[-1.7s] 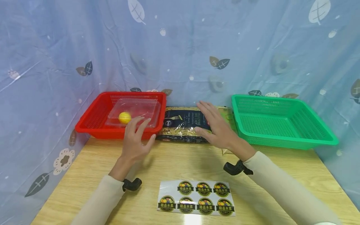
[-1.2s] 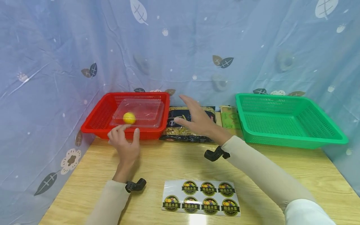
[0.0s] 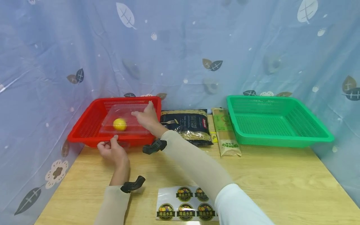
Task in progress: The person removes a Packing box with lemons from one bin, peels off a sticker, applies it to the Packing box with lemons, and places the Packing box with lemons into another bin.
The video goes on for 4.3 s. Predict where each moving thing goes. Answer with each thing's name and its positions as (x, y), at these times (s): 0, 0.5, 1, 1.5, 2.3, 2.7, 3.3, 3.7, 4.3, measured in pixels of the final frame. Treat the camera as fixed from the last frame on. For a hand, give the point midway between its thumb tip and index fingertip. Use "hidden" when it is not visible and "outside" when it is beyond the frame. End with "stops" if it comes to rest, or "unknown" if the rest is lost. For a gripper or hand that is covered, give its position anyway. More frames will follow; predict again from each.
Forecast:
clear plastic packing box with a lemon: (128, 119) (128, 119) (123, 119) (119, 118) (120, 108) (120, 106) (135, 108) (146, 112) (167, 118)
right hand: (141, 107) (142, 112) (142, 119) (138, 118) (140, 107) (145, 105) (162, 104) (175, 108) (197, 117)

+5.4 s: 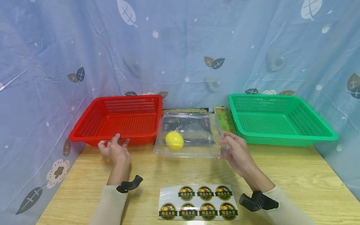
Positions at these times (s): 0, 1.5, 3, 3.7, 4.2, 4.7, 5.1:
clear plastic packing box with a lemon: (190, 135) (192, 158) (195, 158) stops
left hand: (112, 136) (114, 136) (148, 160) (162, 178) (173, 199) (176, 199) (175, 198)
right hand: (222, 136) (221, 155) (228, 156) (223, 174) (195, 203) (191, 199) (188, 196)

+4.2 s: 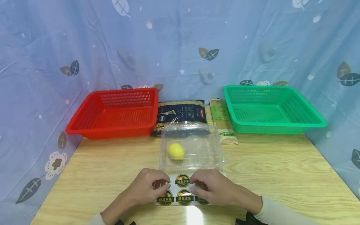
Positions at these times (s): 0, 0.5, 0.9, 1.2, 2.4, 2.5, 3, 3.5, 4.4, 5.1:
round black and gold fruit sticker: (182, 181) (183, 183) (183, 183) (182, 183) (182, 186) (182, 186) (183, 176) (190, 171) (194, 157) (192, 146)
left hand: (169, 187) (173, 187) (172, 186) (173, 187) (173, 186) (173, 186) (174, 185) (175, 184) (181, 167) (186, 145)
right hand: (191, 189) (187, 186) (185, 184) (185, 184) (186, 185) (186, 185) (188, 177) (194, 169) (195, 155) (195, 144)

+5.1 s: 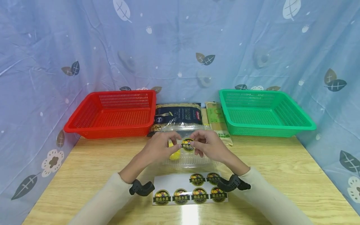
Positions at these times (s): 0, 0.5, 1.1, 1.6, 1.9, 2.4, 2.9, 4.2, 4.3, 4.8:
left hand: (182, 144) (183, 141) (183, 141) (182, 141) (182, 141) (182, 141) (182, 142) (181, 141) (181, 141) (178, 138)
right hand: (191, 143) (190, 139) (191, 137) (190, 138) (190, 139) (190, 140) (190, 141) (188, 141) (188, 140) (190, 134)

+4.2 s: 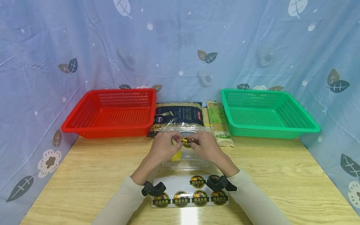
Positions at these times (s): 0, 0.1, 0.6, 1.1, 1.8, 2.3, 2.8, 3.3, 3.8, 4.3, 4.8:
clear plastic packing box with a lemon: (187, 151) (187, 151) (187, 151) (187, 151) (187, 151) (187, 151) (188, 150) (187, 149) (189, 147) (192, 136) (203, 119)
round black and gold fruit sticker: (187, 142) (187, 143) (187, 141) (187, 141) (187, 141) (187, 141) (187, 141) (188, 141) (188, 138) (190, 129) (200, 111)
left hand: (182, 142) (182, 142) (179, 139) (165, 133) (157, 138) (159, 142) (161, 142) (163, 143) (163, 141) (164, 133) (175, 116)
right hand: (188, 142) (189, 141) (191, 135) (208, 123) (268, 110) (292, 117) (301, 128) (307, 131) (304, 135) (303, 136) (301, 131)

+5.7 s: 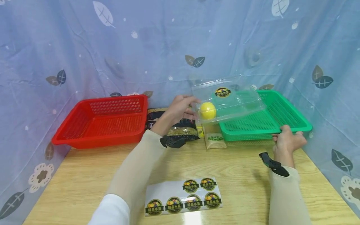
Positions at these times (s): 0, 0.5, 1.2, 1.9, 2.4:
clear plastic packing box with a lemon: (226, 101) (244, 97) (251, 111) (251, 116) (249, 116)
round black and gold fruit sticker: (223, 92) (242, 88) (252, 105) (249, 111) (247, 111)
left hand: (200, 99) (219, 95) (233, 109) (237, 113) (235, 119)

